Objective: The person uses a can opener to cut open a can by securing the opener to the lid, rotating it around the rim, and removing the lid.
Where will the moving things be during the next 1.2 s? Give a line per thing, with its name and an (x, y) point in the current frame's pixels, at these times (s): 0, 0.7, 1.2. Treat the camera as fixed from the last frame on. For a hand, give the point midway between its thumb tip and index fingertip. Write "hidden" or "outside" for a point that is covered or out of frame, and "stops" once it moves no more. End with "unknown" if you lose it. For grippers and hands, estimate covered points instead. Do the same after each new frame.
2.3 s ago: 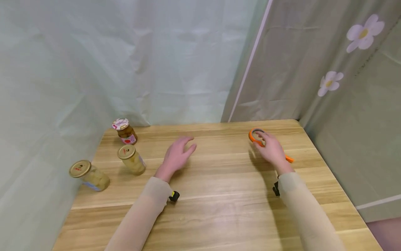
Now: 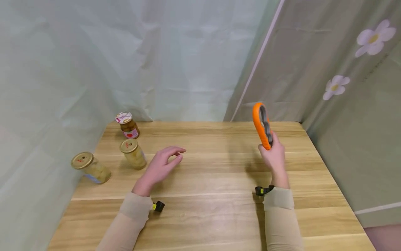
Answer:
orange and gray jar opener: (263, 128) (253, 129) (251, 130)
left hand: (177, 154) (160, 151) (123, 139)
right hand: (257, 138) (248, 137) (246, 138)

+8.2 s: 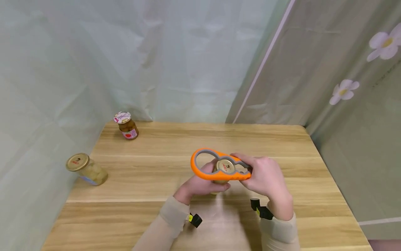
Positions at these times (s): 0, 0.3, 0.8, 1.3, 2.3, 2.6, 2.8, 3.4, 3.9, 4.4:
orange and gray jar opener: (222, 166) (222, 166) (222, 168) (222, 171) (246, 147) (253, 144) (255, 142) stops
small glass jar of yellow fruit: (220, 178) (220, 179) (220, 181) (219, 182) (223, 163) (227, 153) (228, 145) (232, 137) (228, 133) (228, 134)
small gold metal lid: (226, 167) (226, 167) (226, 169) (226, 171) (249, 150) (255, 147) (258, 144) stops
left hand: (227, 175) (227, 175) (227, 176) (224, 181) (226, 164) (227, 149) (228, 141) (233, 133) (227, 129) (226, 131)
right hand: (229, 166) (229, 165) (231, 167) (230, 167) (252, 152) (257, 150) (260, 148) stops

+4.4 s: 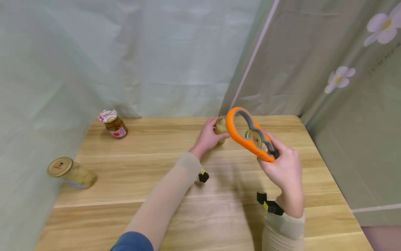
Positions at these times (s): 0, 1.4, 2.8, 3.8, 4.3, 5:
orange and gray jar opener: (251, 136) (237, 143) (222, 155) (220, 163) (220, 164) (223, 161)
small gold metal lid: (253, 139) (239, 145) (225, 157) (224, 163) stops
left hand: (220, 125) (184, 131) (205, 158) (217, 157) stops
right hand: (255, 142) (244, 148) (230, 158) stops

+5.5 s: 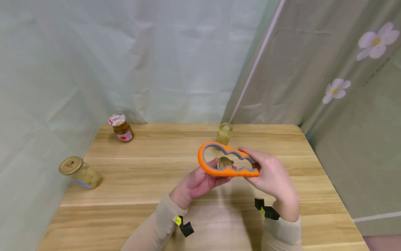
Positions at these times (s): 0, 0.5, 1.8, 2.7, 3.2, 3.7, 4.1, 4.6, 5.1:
orange and gray jar opener: (229, 161) (230, 162) (254, 142) (262, 140) (263, 139) (260, 141) (259, 141) stops
left hand: (217, 161) (218, 160) (216, 160) (228, 170) (225, 168) (222, 159) stops
right hand: (235, 162) (236, 162) (256, 152) (262, 150) (262, 150) (261, 150) (260, 152) stops

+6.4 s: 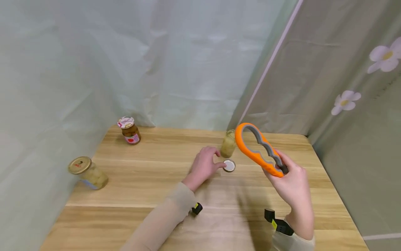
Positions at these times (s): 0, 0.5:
left hand: (215, 162) (156, 137)

